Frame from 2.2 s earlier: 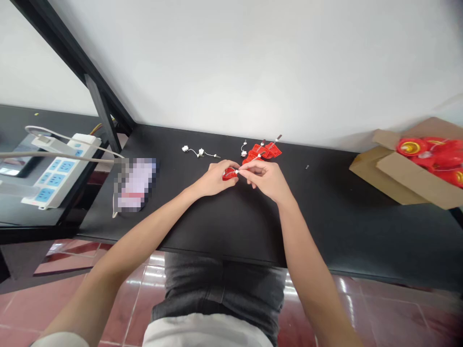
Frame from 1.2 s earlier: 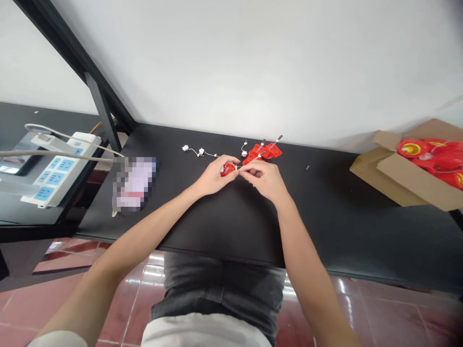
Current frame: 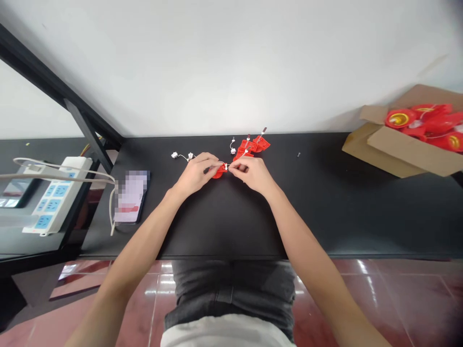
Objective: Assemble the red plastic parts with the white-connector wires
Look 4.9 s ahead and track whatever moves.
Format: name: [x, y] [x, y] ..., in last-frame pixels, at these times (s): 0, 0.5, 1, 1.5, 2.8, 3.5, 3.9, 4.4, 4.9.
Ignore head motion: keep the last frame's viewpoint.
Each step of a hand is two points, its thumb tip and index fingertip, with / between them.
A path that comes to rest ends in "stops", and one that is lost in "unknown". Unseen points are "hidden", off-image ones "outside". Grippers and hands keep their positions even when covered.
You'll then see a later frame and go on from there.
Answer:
left hand: [219, 167]/[222, 167] [217, 167]/[220, 170] [215, 167]/[218, 172] [216, 168]/[217, 173] [223, 175]/[225, 165] [226, 174]/[226, 167] [222, 168]/[224, 165] [223, 171]/[222, 162] [196, 162]/[199, 157]
right hand: [230, 170]/[230, 175] [227, 172]/[227, 177] [227, 172]/[226, 177] [226, 172]/[226, 177] [225, 175]/[223, 180] [227, 174]/[225, 179] [228, 171]/[229, 173] [254, 142]/[256, 161] [244, 163]/[246, 157]

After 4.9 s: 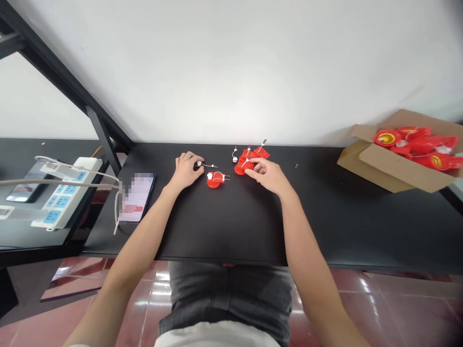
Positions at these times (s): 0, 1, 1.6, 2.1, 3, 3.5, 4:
red plastic part with metal prongs: [215, 180] [215, 180] [216, 179] [212, 177] [205, 172] stops
red plastic part with metal prongs: [242, 168] [234, 180] stops
white-connector wire: [200, 164] [227, 169] [238, 163] [251, 161] [237, 173] stops
left hand: [200, 168]/[203, 164] [226, 173]/[229, 165] [225, 181]/[229, 164] [228, 177]/[230, 166] [238, 189]/[238, 170] [239, 189]/[240, 174] [240, 188]/[238, 176]
right hand: [245, 171]/[247, 166] [234, 169]/[229, 165] [237, 168]/[236, 163] [250, 164]/[249, 159] [236, 175]/[235, 174] stops

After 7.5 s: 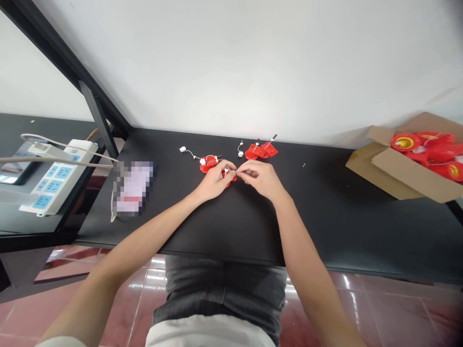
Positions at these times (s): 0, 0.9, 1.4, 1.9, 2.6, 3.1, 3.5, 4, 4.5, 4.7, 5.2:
white-connector wire: [227, 172] [225, 177] [223, 176] [223, 177] [225, 181] [223, 182] [225, 183] [225, 174] stops
left hand: [235, 171]/[235, 172] [242, 184]/[237, 173] [237, 177]/[236, 171] [240, 178]/[236, 171] [238, 185]/[239, 169] [235, 185]/[239, 166] [237, 187]/[240, 172] [235, 180]/[238, 166] [240, 174]/[235, 178] stops
right hand: [237, 174]/[237, 179] [238, 175]/[240, 178] [238, 177]/[239, 180] [239, 178]/[238, 182] [246, 166]/[247, 171] [253, 158]/[253, 160] [235, 175]/[235, 176] [241, 178]/[241, 181] [243, 168]/[243, 175] [245, 165]/[243, 174] [240, 169]/[242, 174]

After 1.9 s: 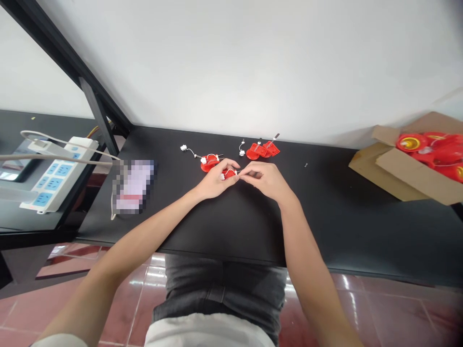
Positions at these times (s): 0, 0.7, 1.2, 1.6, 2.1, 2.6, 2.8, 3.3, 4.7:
left hand: [241, 177]/[238, 170] [238, 184]/[240, 168] [235, 184]/[241, 165] [238, 187]/[241, 171] [236, 180]/[240, 166] [241, 174]/[236, 177] stops
right hand: [240, 177]/[239, 181] [248, 165]/[248, 170] [254, 157]/[254, 159] [236, 175]/[236, 176] [242, 177]/[242, 180] [244, 167]/[244, 174] [246, 164]/[244, 174] [241, 168]/[243, 173] [244, 172]/[245, 179]

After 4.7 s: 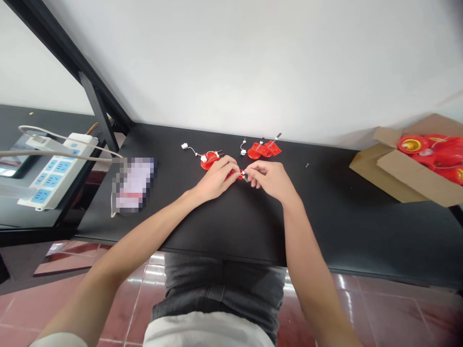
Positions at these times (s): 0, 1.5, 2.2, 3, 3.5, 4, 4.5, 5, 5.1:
left hand: [239, 173]/[238, 177] [238, 178]/[242, 169] [238, 173]/[241, 174] [239, 174]/[242, 174] [238, 176]/[241, 171] [239, 172]/[239, 168] [238, 174]/[238, 172] [237, 174]/[237, 163] [237, 172]/[237, 164]
right hand: [245, 171]/[246, 178] [244, 174]/[244, 173] [239, 180]/[242, 178] [243, 173]/[243, 174] [241, 173]/[239, 175] [243, 174]/[239, 168] [255, 170]/[254, 170] [262, 163]/[253, 160] [262, 162]/[254, 161]

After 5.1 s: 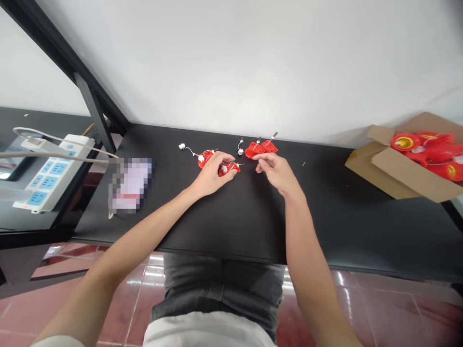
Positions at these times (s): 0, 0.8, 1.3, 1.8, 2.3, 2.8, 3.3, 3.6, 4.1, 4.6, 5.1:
left hand: [235, 171]/[234, 164] [234, 168]/[235, 170] [236, 172]/[237, 174] [236, 173]/[237, 175] [237, 173]/[237, 174] [237, 172]/[239, 174] [237, 172]/[239, 174] [237, 173]/[238, 176] [236, 171]/[236, 175] [236, 178]/[239, 164] [232, 179]/[239, 170]
right hand: [259, 161]/[252, 161] [256, 159]/[251, 163] [244, 160]/[242, 165] [240, 160]/[239, 167] [239, 166]/[239, 169] [242, 168]/[241, 173] [242, 170]/[241, 170] [240, 171]/[242, 174] [242, 170]/[242, 173] [243, 170]/[245, 174] [240, 175]/[241, 179]

